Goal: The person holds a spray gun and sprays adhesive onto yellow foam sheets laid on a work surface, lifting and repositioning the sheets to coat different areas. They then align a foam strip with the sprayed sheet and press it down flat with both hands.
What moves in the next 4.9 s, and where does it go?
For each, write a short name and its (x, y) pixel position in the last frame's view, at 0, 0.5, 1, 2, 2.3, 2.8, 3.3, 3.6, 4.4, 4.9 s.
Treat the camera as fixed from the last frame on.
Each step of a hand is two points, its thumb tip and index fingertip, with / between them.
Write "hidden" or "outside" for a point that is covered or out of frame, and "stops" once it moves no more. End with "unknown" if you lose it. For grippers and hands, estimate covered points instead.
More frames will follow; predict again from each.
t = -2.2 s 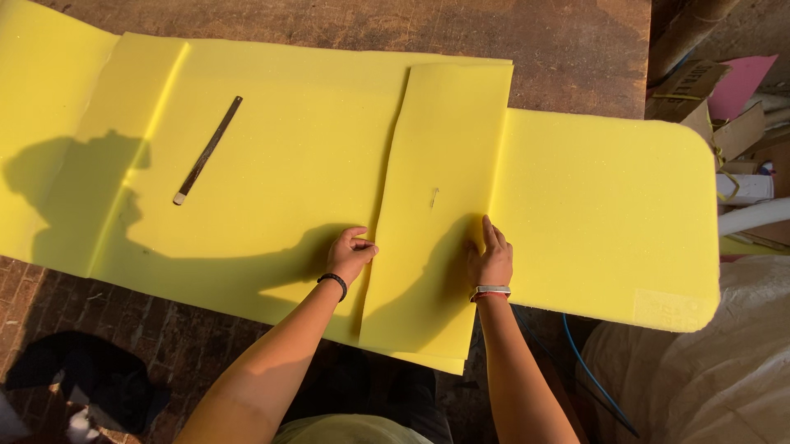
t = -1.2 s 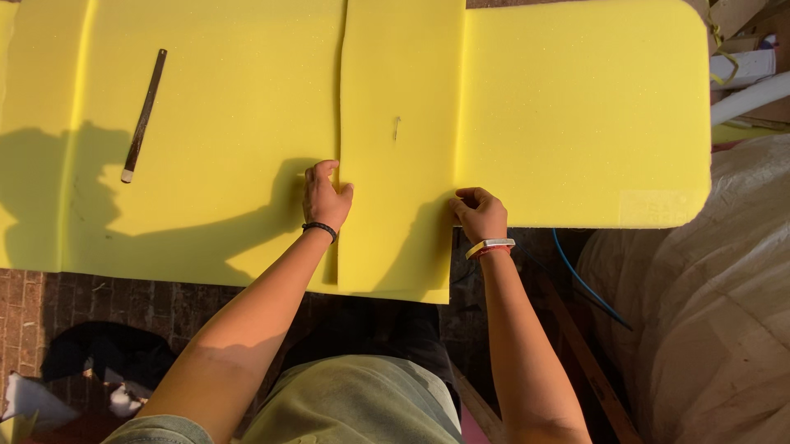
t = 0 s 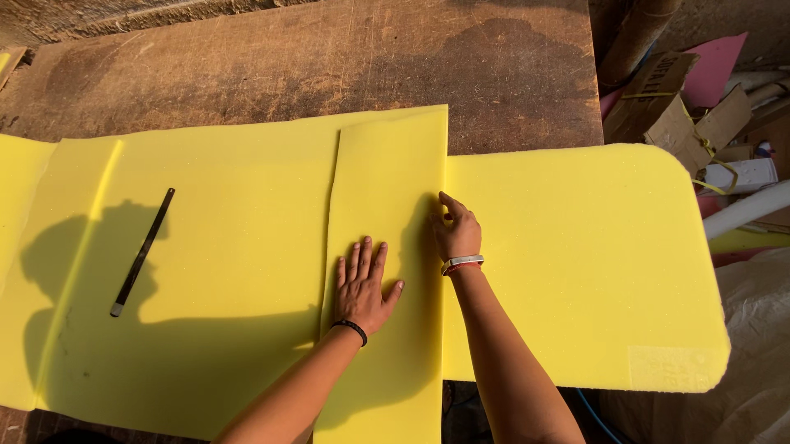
left hand: (399, 282)/(382, 241) (404, 285)/(386, 242) (95, 350)/(174, 297) outside outside outside outside outside outside outside
right hand: (435, 216)/(444, 195) (444, 212)/(456, 195) (230, 298)/(223, 289) outside outside outside outside outside outside outside

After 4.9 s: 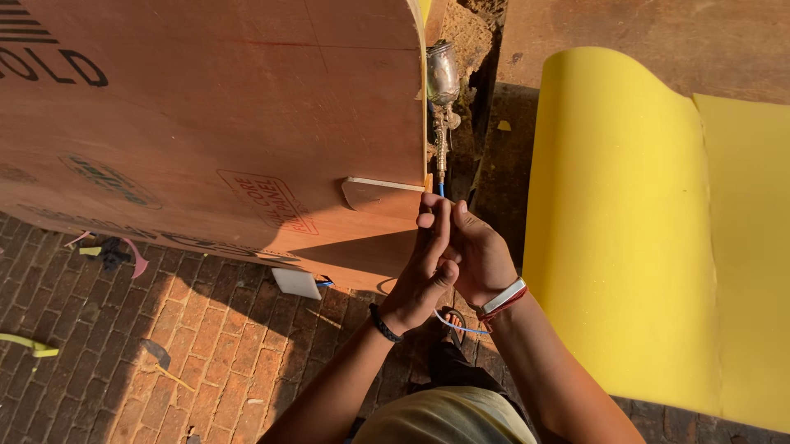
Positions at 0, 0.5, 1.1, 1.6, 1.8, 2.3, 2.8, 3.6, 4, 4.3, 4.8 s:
left hand: (450, 270)/(441, 205) (459, 227)/(436, 202) (268, 249)/(258, 233) (126, 391)/(117, 363) (122, 414)/(103, 382) (139, 386)/(117, 359) (125, 389)/(96, 359) (106, 406)/(50, 381) (165, 399)/(109, 365) (181, 374)/(253, 307) (410, 312)/(412, 253)
right hand: (469, 201)/(434, 210) (437, 153)/(433, 176) (211, 184)/(223, 221) (68, 335)/(90, 364) (19, 368)/(64, 393) (41, 345)/(77, 371) (55, 346)/(68, 373) (62, 354)/(58, 366) (137, 326)/(138, 339) (273, 286)/(254, 301) (446, 250)/(440, 250)

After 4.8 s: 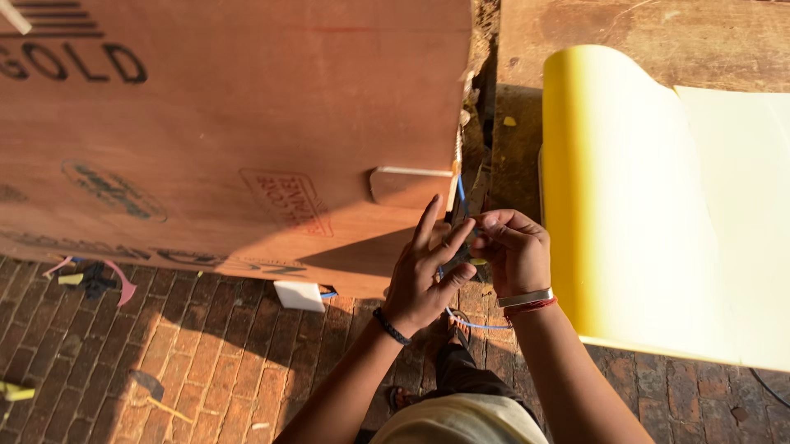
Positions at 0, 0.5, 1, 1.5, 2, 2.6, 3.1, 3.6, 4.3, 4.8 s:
metal spray gun: hidden (446, 101) (461, 101) (694, 298) outside hidden hidden outside outside outside
blue air hose: (479, 326) (473, 236) (464, 233) outside outside outside outside outside outside outside
left hand: (471, 268)/(465, 218) (446, 212)/(449, 212) (414, 227)/(417, 227) (510, 352)/(511, 347) outside outside outside outside outside outside
right hand: (491, 217)/(486, 217) (441, 141)/(464, 138) (451, 141)/(468, 113) (622, 355)/(651, 320) outside outside outside outside outside outside

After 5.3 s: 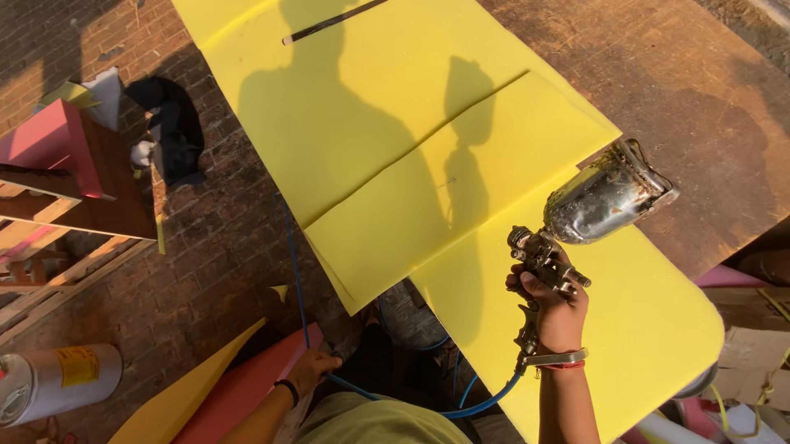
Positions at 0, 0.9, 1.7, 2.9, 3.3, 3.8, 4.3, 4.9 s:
metal spray gun: (573, 224) (650, 261) (645, 249) (673, 251) (636, 263) (629, 260) (642, 259) (588, 279)
blue air hose: (401, 405) (465, 341) (467, 334) (477, 330) (473, 350) (468, 344) (467, 342) (444, 371)
left hand: (343, 357)/(322, 374) (527, 184)/(540, 155) (519, 195)/(534, 171) (515, 198)/(533, 174) (513, 195)/(530, 171) (504, 197)/(518, 174) (494, 205)/(511, 179) (477, 216)/(498, 189)
right hand: (527, 276)/(536, 246) (590, 282)/(605, 265) (589, 263)/(595, 252) (612, 260)/(627, 251) (577, 280)/(592, 267) (571, 275)/(592, 260) (580, 273)/(604, 260) (537, 297)/(555, 280)

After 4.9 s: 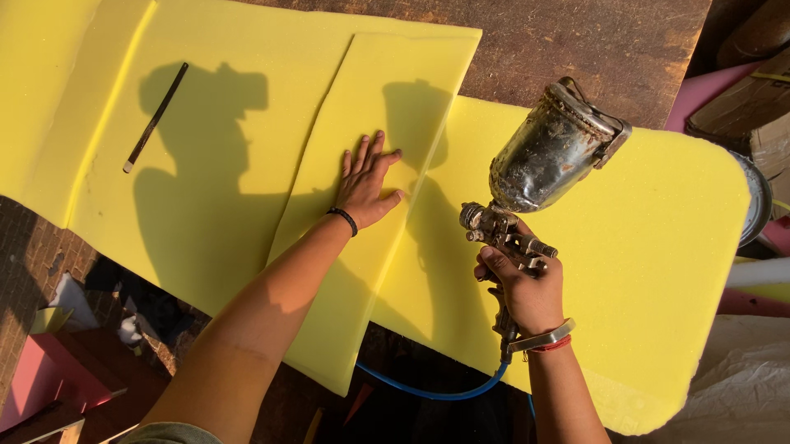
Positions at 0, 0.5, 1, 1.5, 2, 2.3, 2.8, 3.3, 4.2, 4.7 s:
metal spray gun: (528, 187) (549, 192) (504, 230) (497, 250) (503, 261) (484, 275) (484, 316) (534, 361) (488, 329) (501, 313)
blue air hose: (438, 396) (427, 381) (418, 434) (413, 441) outside outside outside outside outside outside
left hand: (398, 194)/(397, 154) (398, 198)/(392, 163) (385, 229)/(389, 197) (382, 241)/(390, 198) (372, 264)/(379, 229) (374, 270)/(383, 226) (369, 269)/(367, 207) (333, 253)/(302, 217) (381, 306)/(378, 265) (377, 299)/(379, 258)
right hand: (488, 245)/(499, 212) (495, 245)/(514, 212) (466, 288)/(480, 253) (459, 307)/(472, 272) (460, 317)/(476, 283) (443, 330)/(458, 293) (443, 365)/(450, 336) (481, 399)/(492, 369) (451, 380)/(462, 343) (459, 359)/(474, 324)

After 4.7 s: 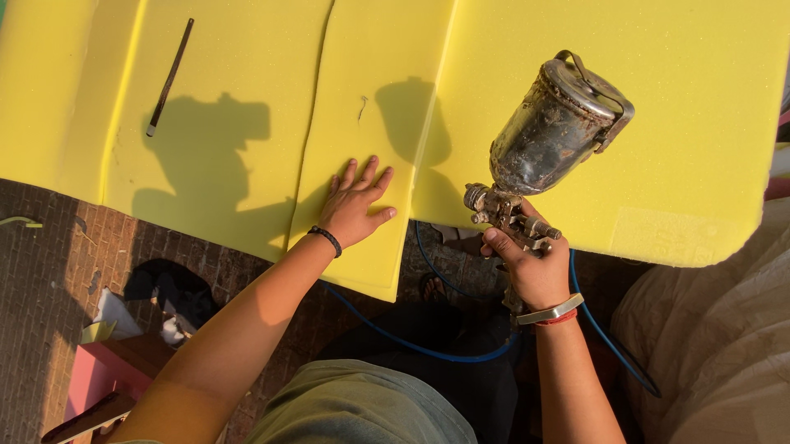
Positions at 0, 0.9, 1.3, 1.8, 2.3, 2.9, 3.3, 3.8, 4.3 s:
metal spray gun: (528, 173) (529, 196) (499, 228) (510, 211) (504, 237) (517, 238) (461, 200) (421, 185) (463, 180)
yellow foam strip: (364, 113) (364, 113) (364, 113) (364, 113) (364, 113) (364, 113) (388, 90) (387, 93) (378, 93)
blue air hose: (417, 348) (422, 357) (412, 364) (405, 363) (415, 371) (418, 372) (365, 360) (329, 351) (369, 346)
left hand: (393, 212)/(390, 171) (404, 212)/(402, 172) (396, 233)/(405, 201) (394, 230)/(407, 199) (392, 232)/(408, 201) (379, 239)/(377, 204) (349, 234)/(332, 232) (335, 243)/(341, 248) (332, 245)/(340, 246)
right hand: (489, 233)/(500, 196) (489, 255)/(495, 226) (473, 288)/(478, 253) (473, 271)/(484, 236) (477, 296)/(485, 260) (486, 295)/(488, 267) (436, 266)/(438, 238) (402, 262)/(403, 233) (454, 259)/(449, 233)

